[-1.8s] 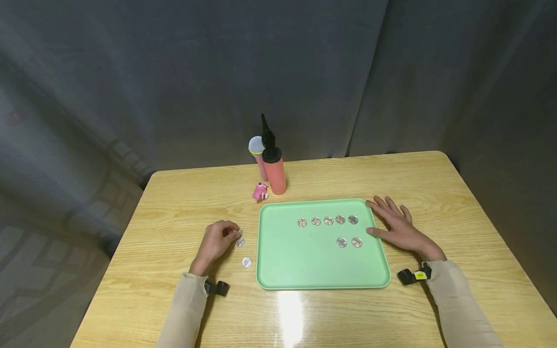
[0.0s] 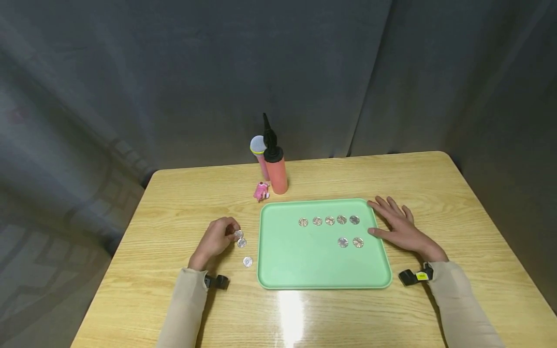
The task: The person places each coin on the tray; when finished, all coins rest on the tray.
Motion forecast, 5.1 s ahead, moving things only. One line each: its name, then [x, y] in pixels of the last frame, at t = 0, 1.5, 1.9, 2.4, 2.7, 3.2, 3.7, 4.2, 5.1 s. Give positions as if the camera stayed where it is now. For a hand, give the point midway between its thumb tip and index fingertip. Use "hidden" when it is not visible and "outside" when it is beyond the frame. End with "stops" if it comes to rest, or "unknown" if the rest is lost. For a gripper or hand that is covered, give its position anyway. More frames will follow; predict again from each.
silver coin: [238, 234] [244, 222] [256, 223] [276, 224] [291, 228] [313, 234] [325, 242] stops
left hand: [240, 236] [242, 222] [254, 222] [276, 223] [291, 226] [313, 232] [326, 239] [333, 243] [326, 231]

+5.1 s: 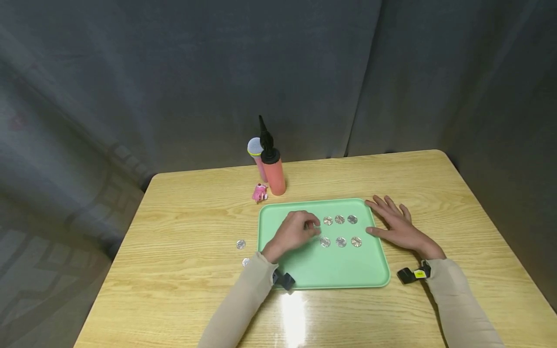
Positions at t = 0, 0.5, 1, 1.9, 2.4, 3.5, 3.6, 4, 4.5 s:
left hand: [324, 231] [296, 218] [272, 216] [243, 226] [240, 242] stops

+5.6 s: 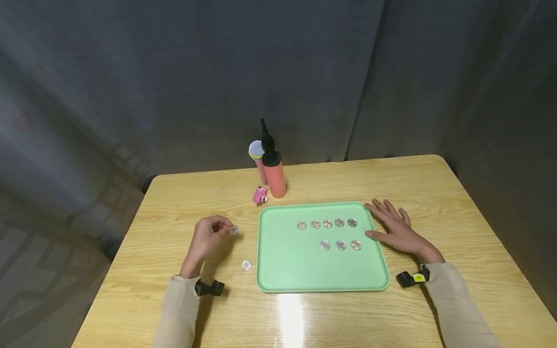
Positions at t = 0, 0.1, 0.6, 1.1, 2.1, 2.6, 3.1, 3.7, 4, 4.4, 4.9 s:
silver coin: [234, 230] [235, 228] [250, 224] [270, 223] [308, 240] [308, 243] stops
left hand: [232, 231] [234, 228] [250, 223] [270, 222] [310, 239] [315, 245] [316, 244] [294, 225] [277, 224] [260, 229] [249, 242]

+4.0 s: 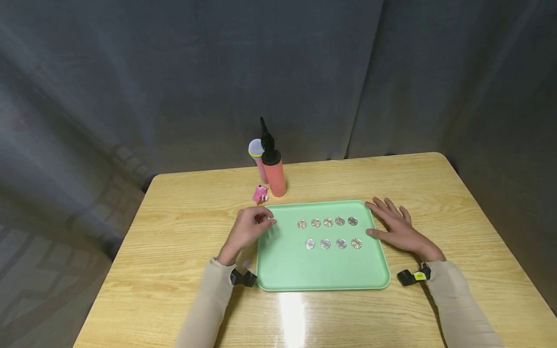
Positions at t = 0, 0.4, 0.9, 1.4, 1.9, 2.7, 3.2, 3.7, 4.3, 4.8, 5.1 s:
silver coin: [247, 264] [247, 264] [247, 264] [247, 264] [247, 263] [247, 260] [245, 260] [242, 254] [235, 246] [236, 236] [240, 230]
left hand: [277, 223] [260, 228] [249, 241] [247, 256] [250, 264] [251, 264] [249, 265] [244, 256] [234, 247] [235, 235] [240, 230]

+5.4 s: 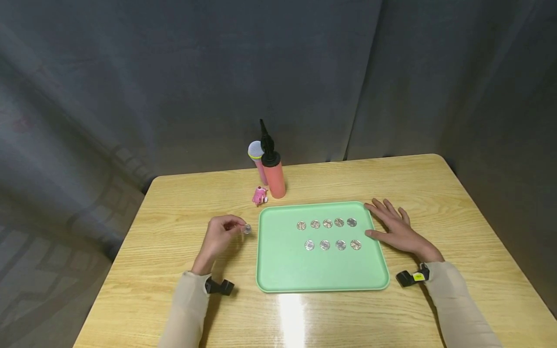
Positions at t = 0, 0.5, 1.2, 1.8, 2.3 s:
silver coin: [247, 229] [262, 226] [287, 235] [294, 245] [294, 245]
left hand: [246, 228] [263, 226] [288, 233] [296, 245] [299, 248]

